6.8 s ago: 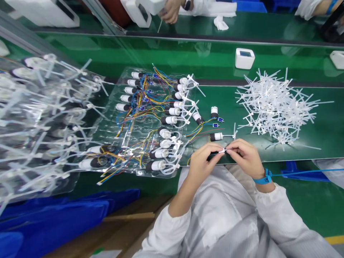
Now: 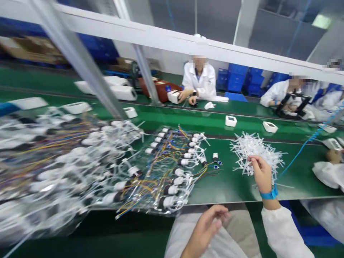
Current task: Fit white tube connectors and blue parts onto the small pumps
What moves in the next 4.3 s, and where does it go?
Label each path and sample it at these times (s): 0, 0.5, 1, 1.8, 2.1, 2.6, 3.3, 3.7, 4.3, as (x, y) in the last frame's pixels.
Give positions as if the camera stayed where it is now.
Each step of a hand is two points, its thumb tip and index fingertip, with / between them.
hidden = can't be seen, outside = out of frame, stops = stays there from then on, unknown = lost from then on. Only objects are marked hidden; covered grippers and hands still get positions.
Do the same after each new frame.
white tube connector: hidden hidden hidden hidden hidden (252, 137) (237, 139) (232, 148) (238, 174)
right hand: (253, 158)/(249, 158) (271, 173)/(267, 165) (278, 175)/(273, 172) (250, 140)/(249, 143) (256, 131)/(255, 134) (252, 135)/(254, 138) (237, 135)/(238, 138) (233, 143)/(233, 146) (241, 169)/(239, 175)

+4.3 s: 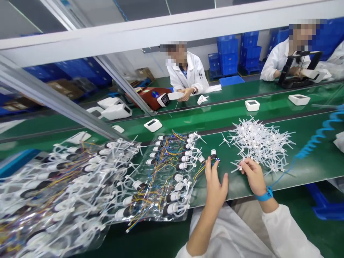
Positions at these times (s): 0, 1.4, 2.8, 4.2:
small white and black wired pump with blue part: (214, 154) (215, 155) (219, 162) (217, 167)
small white and black wired pump with blue part: (202, 161) (202, 164) (207, 168) (204, 172)
white tube connector: (238, 167) (242, 167) (227, 190) (234, 188)
left hand: (223, 173)/(219, 160) (218, 193)/(216, 181) (213, 176)/(212, 175) (219, 178)/(220, 175)
right hand: (240, 162)/(240, 168) (243, 161)/(242, 167) (225, 186)/(220, 187) (230, 178)/(227, 182)

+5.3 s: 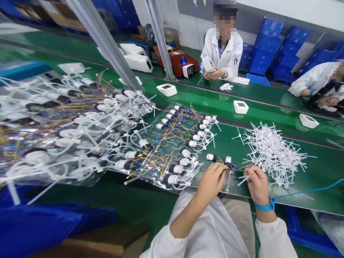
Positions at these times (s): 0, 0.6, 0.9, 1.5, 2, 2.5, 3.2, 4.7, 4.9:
small white and black wired pump with blue part: (228, 161) (234, 161) (234, 161) (235, 162) (231, 166) (231, 173) (231, 175) (228, 167) (229, 167)
white tube connector: (247, 178) (250, 173) (250, 173) (249, 174) (250, 173) (251, 173) (252, 171) stops
left hand: (224, 171)/(229, 170) (234, 180)/(230, 169) (230, 178)/(234, 173) (225, 173)/(234, 156) (231, 171)/(234, 164) (230, 167)/(232, 171) (227, 167)/(231, 162) (227, 169)/(228, 167) (229, 169)/(230, 165)
right hand: (248, 169)/(246, 171) (252, 166)/(250, 171) (252, 166)/(250, 171) (250, 165)/(249, 172) (251, 165)/(249, 172) (254, 164)/(252, 170) (255, 163)/(253, 169) (256, 163)/(252, 164) (255, 164)/(252, 164)

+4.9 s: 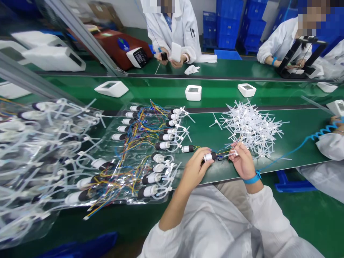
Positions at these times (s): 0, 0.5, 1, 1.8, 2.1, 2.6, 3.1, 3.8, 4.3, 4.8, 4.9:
small white and black wired pump with blue part: (187, 149) (187, 149) (187, 149) (187, 149) (187, 149) (187, 149) (187, 149) (188, 151) (188, 150) (201, 154) (204, 155)
left hand: (210, 159)/(212, 154) (211, 159)/(215, 155) (207, 157)/(209, 151) (205, 157)/(207, 154) (208, 160)/(210, 157) (211, 161)/(214, 159) (211, 159)/(210, 156) (207, 156)/(211, 157) (202, 155)/(204, 157) (204, 151)/(203, 152) (209, 148)/(207, 149)
right hand: (234, 146)/(233, 146) (234, 151)/(232, 147) (243, 144)/(233, 147) (232, 152)/(233, 148) (223, 155)/(231, 155) (227, 147)/(223, 149) (231, 147)/(225, 147) (234, 144)/(227, 141) (237, 144)/(230, 138) (232, 148)/(228, 141) (233, 147)/(228, 142)

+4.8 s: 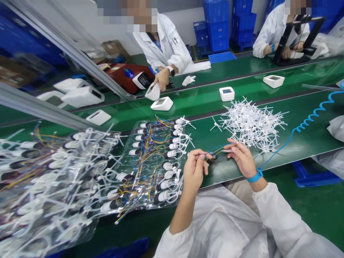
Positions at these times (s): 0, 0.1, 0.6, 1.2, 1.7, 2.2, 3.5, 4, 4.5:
small white and black wired pump with blue part: (209, 161) (211, 161) (221, 168) (225, 167) (223, 167) (225, 167) (227, 164) (224, 163) (223, 164)
small white and black wired pump with blue part: (204, 157) (207, 158) (226, 160) (217, 159) (220, 160) (226, 159) (211, 159) (208, 156) (208, 156)
white tube connector: (234, 145) (235, 145) (237, 146) (238, 146) (239, 144) (240, 147) (241, 146) (239, 146) (240, 150)
left hand: (204, 154)/(204, 155) (207, 151)/(207, 152) (223, 155)/(227, 143) (206, 150)/(208, 149) (217, 153)/(225, 152) (223, 152)/(233, 153) (203, 151)/(204, 144) (197, 152)/(201, 147) (223, 167)/(221, 154)
right hand: (231, 147)/(228, 140) (232, 146)/(227, 141) (234, 147)/(230, 147) (240, 143)/(233, 143) (236, 145)/(233, 144) (234, 147)/(233, 147) (242, 144)/(237, 142) (240, 143)/(234, 141) (243, 143)/(237, 144)

